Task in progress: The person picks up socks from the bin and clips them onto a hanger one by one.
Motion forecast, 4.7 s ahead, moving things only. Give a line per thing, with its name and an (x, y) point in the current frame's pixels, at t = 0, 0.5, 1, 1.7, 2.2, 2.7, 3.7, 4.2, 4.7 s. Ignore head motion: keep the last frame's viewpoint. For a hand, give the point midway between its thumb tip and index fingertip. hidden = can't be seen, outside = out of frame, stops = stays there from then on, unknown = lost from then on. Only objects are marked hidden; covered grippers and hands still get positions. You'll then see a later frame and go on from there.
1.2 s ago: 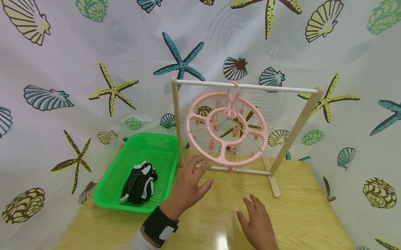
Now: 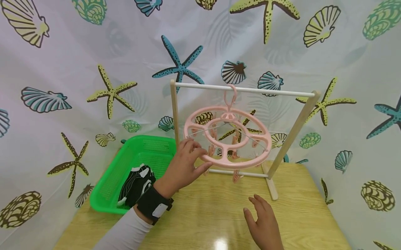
black striped sock with white trim: (130, 183) (130, 183) (130, 183) (130, 183) (130, 183) (130, 183) hidden hidden (142, 174)
left hand: (210, 159) (209, 159) (209, 160) (208, 161) (202, 157) (163, 154) unknown
right hand: (246, 199) (250, 182) (237, 170) (229, 175) stops

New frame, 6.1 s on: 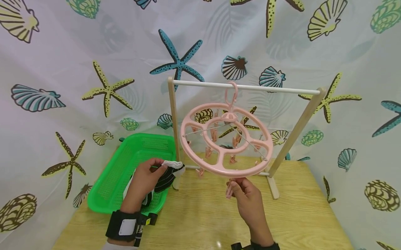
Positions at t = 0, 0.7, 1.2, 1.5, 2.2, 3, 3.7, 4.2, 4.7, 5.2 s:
black striped sock with white trim: (167, 176) (203, 205) (216, 210) (216, 209) (213, 207) (218, 205) stops
left hand: (170, 163) (205, 192) (219, 196) (221, 194) (218, 191) (219, 174) (219, 172) (218, 169) (216, 168) (214, 168)
right hand: (229, 178) (228, 179) (227, 179) (227, 180) (222, 183) (222, 182) (222, 181) (223, 181) (242, 180) (261, 170)

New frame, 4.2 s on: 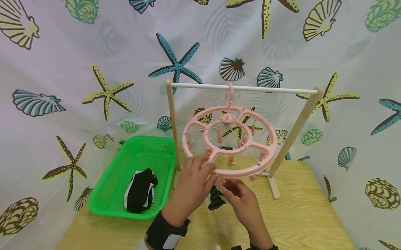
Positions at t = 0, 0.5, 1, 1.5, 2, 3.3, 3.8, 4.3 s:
left hand: (217, 170) (215, 168) (213, 168) (210, 168) (208, 168) (205, 171) (204, 171) (203, 168)
right hand: (223, 182) (241, 181) (260, 170) (248, 166) (247, 172) (240, 184) stops

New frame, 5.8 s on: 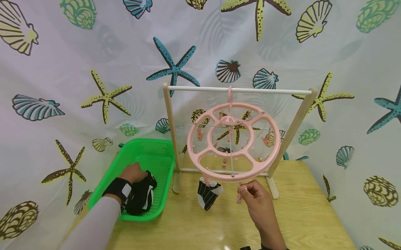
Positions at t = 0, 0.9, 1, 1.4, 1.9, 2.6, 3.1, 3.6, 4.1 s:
plain black sock: (141, 192) (143, 191) (143, 191) (143, 190) (145, 187) (156, 177) (172, 189) (210, 209) (221, 212)
left hand: (147, 167) (145, 170) (146, 169) (145, 175) (147, 172) (160, 161) (179, 179) (214, 197) (227, 201)

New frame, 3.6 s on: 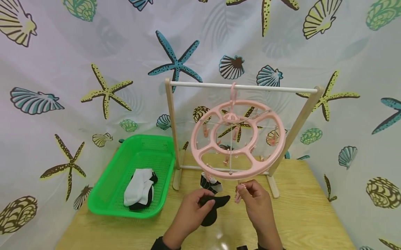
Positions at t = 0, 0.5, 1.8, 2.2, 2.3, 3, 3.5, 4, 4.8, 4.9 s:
pink round clip hanger: (237, 138) (235, 137) (234, 138) (235, 139) (236, 138) (233, 138) (235, 137) (232, 138) stops
plain black sock: (212, 208) (223, 212) (225, 212) (222, 216) (223, 217) (220, 210) stops
left hand: (216, 195) (228, 200) (232, 193) (232, 192) (230, 191) (223, 171) (223, 173) (222, 171) (218, 170) (217, 170)

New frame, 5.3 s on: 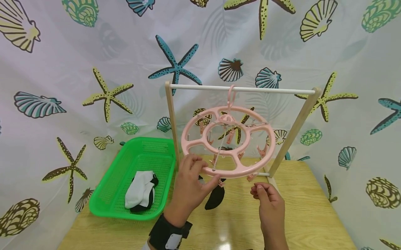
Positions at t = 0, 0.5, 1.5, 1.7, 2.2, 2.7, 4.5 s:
pink round clip hanger: (228, 140) (228, 140) (231, 141) (228, 140) (227, 141) (233, 140) (237, 138)
left hand: (214, 170) (211, 169) (209, 170) (209, 169) (205, 171) (205, 169) unknown
right hand: (255, 181) (254, 171) (240, 176) (241, 179) stops

